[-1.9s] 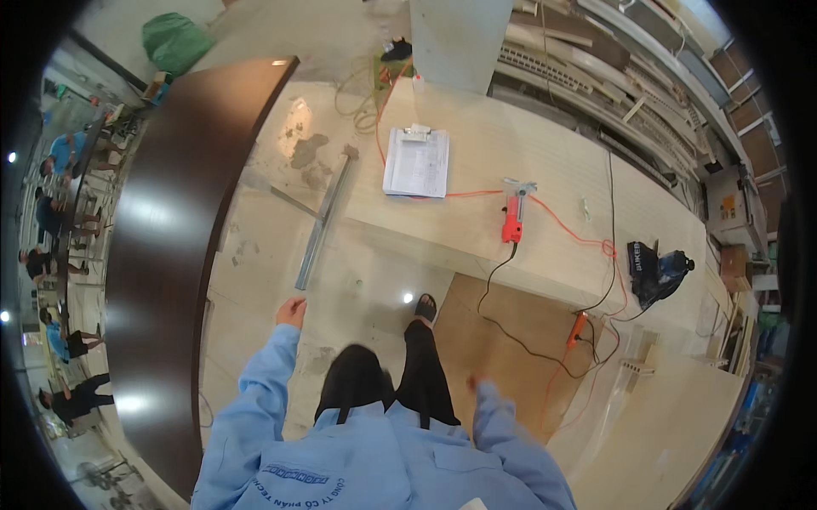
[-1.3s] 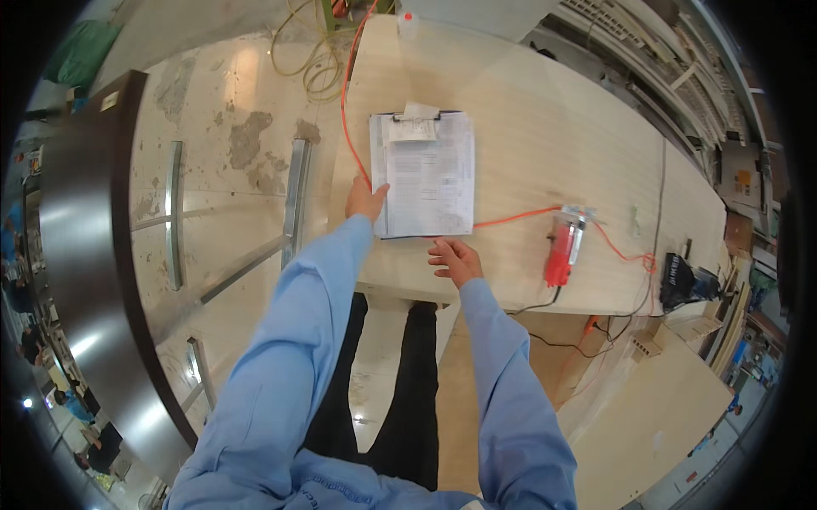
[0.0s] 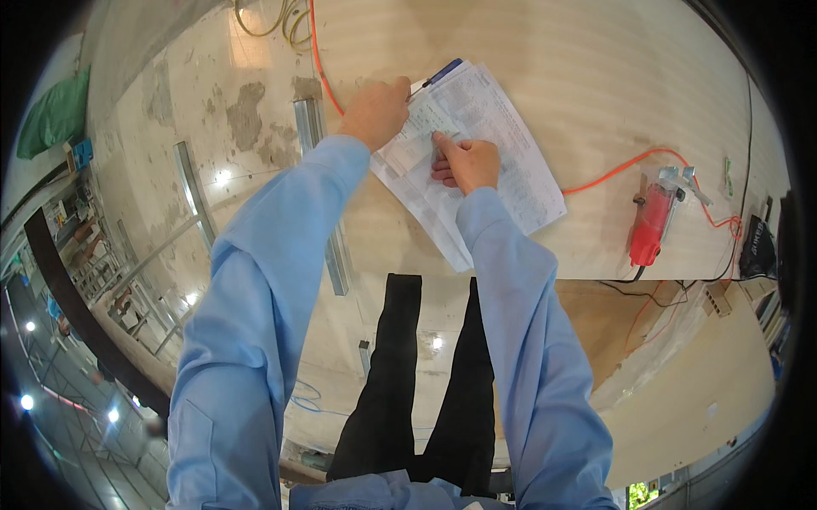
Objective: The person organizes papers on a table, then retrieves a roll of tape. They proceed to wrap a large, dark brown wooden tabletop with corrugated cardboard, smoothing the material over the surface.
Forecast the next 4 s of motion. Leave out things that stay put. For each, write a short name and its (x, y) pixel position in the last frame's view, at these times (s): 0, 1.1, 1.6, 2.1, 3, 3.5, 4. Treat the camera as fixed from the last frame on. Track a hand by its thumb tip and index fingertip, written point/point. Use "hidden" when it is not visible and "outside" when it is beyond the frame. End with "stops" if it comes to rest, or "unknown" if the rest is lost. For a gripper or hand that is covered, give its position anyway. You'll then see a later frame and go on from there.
blue clipboard with papers: (462, 163) (448, 153) (454, 148) (449, 149) (455, 143) (446, 144) (444, 149)
printed sheet with attached slip: (475, 163) (486, 144) (583, 144) (589, 132) stops
printed sheet with tables: hidden (436, 186) (436, 186) (462, 151) (455, 173) (498, 185) (524, 169)
folded strip of white labels: hidden (385, 151) (385, 151) (398, 143) (399, 148) (457, 158) (484, 135)
right hand: (436, 138)/(440, 159) (525, 127)/(557, 102) (631, 140)/(639, 133) (520, 134)/(531, 108) (516, 169)/(531, 160) (570, 203)/(571, 193) (585, 171)/(586, 163)

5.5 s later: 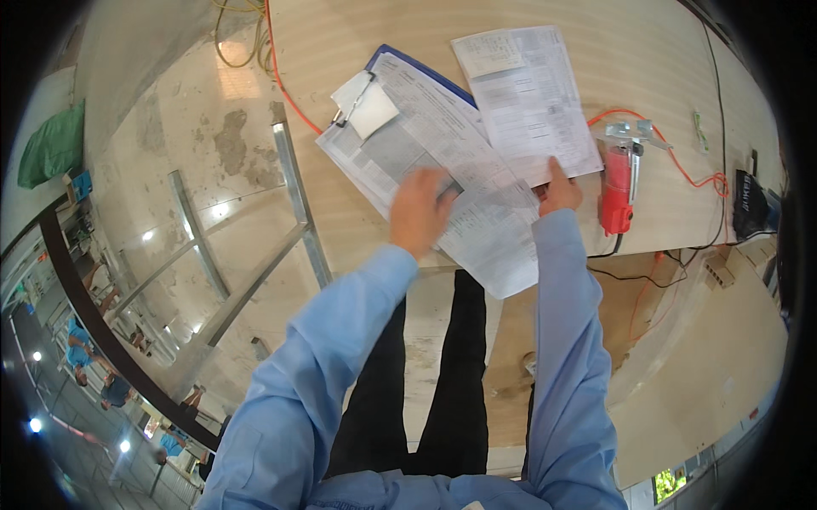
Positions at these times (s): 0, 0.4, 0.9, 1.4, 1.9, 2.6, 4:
blue clipboard with papers: (415, 140) (416, 141) (418, 136) (416, 180) (411, 155) (425, 144) (380, 139)
printed sheet with attached slip: (529, 105) (541, 138) (489, 208) (444, 142) (494, 119) (455, 166) (415, 92)
left hand: (446, 194)/(443, 174) (353, 120)/(346, 112) (345, 121)/(343, 113) (347, 131)/(342, 109) (344, 132)/(339, 118) (351, 132)/(342, 119) (424, 254)/(419, 239)
right hand: (553, 156)/(553, 160) (571, 199)/(571, 185) (525, 227)/(526, 203) (473, 195)/(485, 176) (411, 139)/(423, 96) (388, 170)/(376, 136) (511, 228)/(544, 197)

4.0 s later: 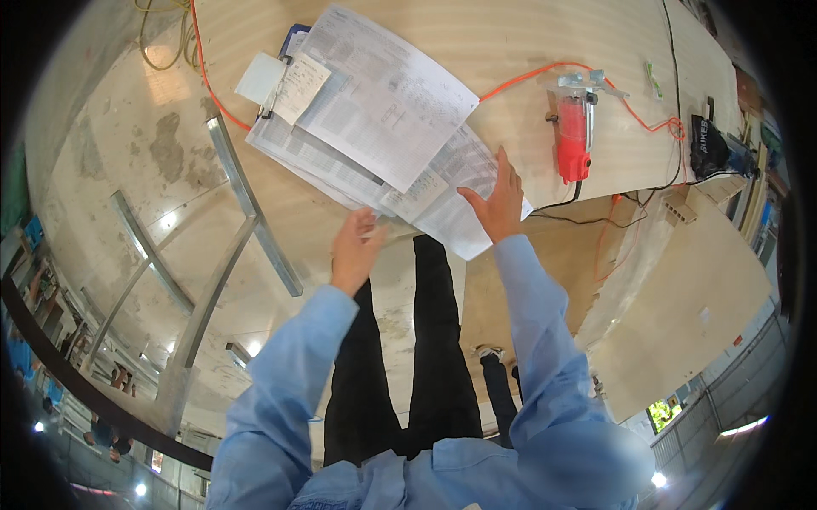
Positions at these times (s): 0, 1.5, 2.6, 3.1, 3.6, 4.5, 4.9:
printed sheet with tables: (457, 194) (412, 122) (426, 137) (417, 136) (409, 135) (361, 128) (368, 126)
folded strip of white labels: (416, 195) (384, 184) (386, 183) (388, 197) (363, 245) (303, 138) (323, 140)
left hand: (381, 226)/(373, 212) (369, 169)/(371, 174) (354, 196)/(358, 188) (350, 173)/(379, 183) (369, 175)/(368, 177) (275, 96)/(270, 91) (284, 98)/(275, 96)
right hand: (467, 187)/(497, 153) (397, 175)/(401, 176) (396, 171)/(394, 167) (386, 192)/(385, 187) (384, 240)/(362, 232) (314, 140)/(318, 131) (330, 131)/(324, 126)

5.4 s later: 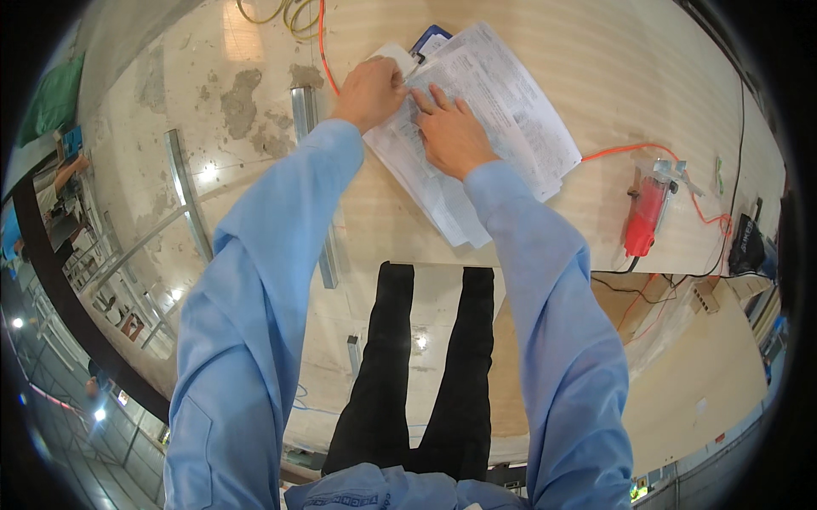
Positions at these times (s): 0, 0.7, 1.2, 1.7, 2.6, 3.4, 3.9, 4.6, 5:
blue clipboard with papers: (453, 134) (457, 134) (443, 136) (567, 149) stops
printed sheet with tables: (475, 147) (468, 144) (469, 144) (457, 142) (457, 142) hidden hidden hidden hidden
folded strip of white labels: (425, 149) (420, 147) (432, 147) (447, 147) (408, 500) outside outside outside outside
left hand: (404, 92)/(395, 87) (401, 80)/(387, 77) (393, 78)/(381, 81) (394, 87)/(388, 93) (392, 509)/(400, 491) outside outside outside outside
right hand: (432, 134)/(422, 126) (434, 134)/(435, 133) (430, 134)/(432, 127) (452, 140)/(454, 143) (397, 503)/(396, 484) outside outside outside outside

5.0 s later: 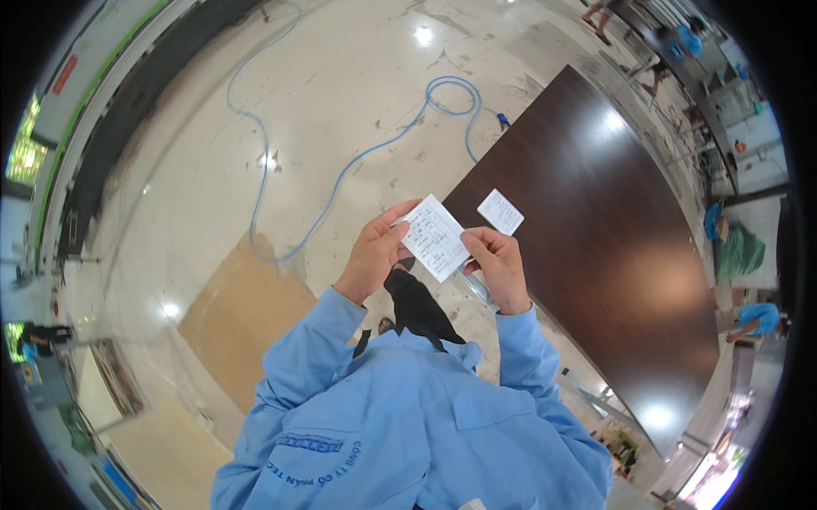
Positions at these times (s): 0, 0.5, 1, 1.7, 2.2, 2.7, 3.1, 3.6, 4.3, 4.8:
folded strip of white labels: (435, 237) (436, 215) (414, 227) (439, 330) (425, 319) (430, 328) (436, 331) (425, 334) (436, 326) (428, 303)
left hand: (407, 223)/(422, 202) (433, 178)/(451, 174) (413, 211)/(426, 203) (400, 326)/(431, 317) (438, 288)/(437, 289) (416, 313)/(423, 315) (417, 315)/(421, 319) (422, 321)/(428, 317) (418, 303)/(430, 298) (429, 286)/(434, 283)
right hand: (467, 237)/(457, 240) (445, 231)/(446, 238) (411, 248)/(404, 248) (420, 327)/(417, 334) (409, 325)/(405, 324) (424, 323)/(432, 318) (425, 322)/(433, 319) (418, 333)/(430, 329) (423, 319)/(436, 318) (435, 310)/(452, 307)

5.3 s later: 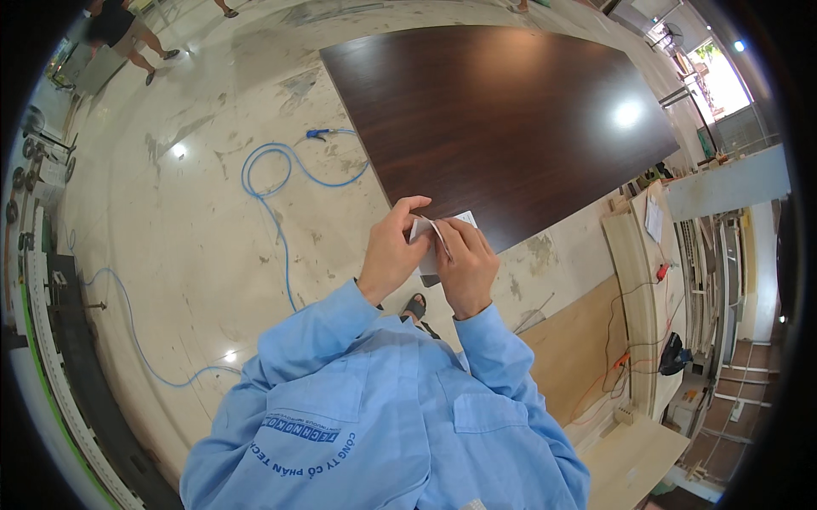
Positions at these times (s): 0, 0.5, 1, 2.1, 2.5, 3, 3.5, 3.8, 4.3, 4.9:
folded strip of white labels: (431, 237) (436, 233) (443, 232) (467, 215) (476, 220) (453, 232) (477, 225) (477, 233) (473, 244) (472, 226)
left hand: (426, 232)/(426, 211) (432, 227)/(432, 223) (436, 226)/(431, 226) (416, 204)/(402, 185) (411, 212)/(421, 204) (426, 218)/(425, 208) (444, 233)/(448, 232) (445, 238)/(444, 242) (448, 237)/(446, 248) (455, 218)/(449, 225)
right hand: (442, 237)/(442, 224) (447, 231)/(447, 220) (449, 227)/(452, 221) (464, 219)/(474, 204) (516, 215)/(505, 213) (419, 257)/(437, 210) (449, 238)/(458, 218) (458, 244)/(464, 224) (463, 241)/(473, 224) (471, 218)/(478, 203)

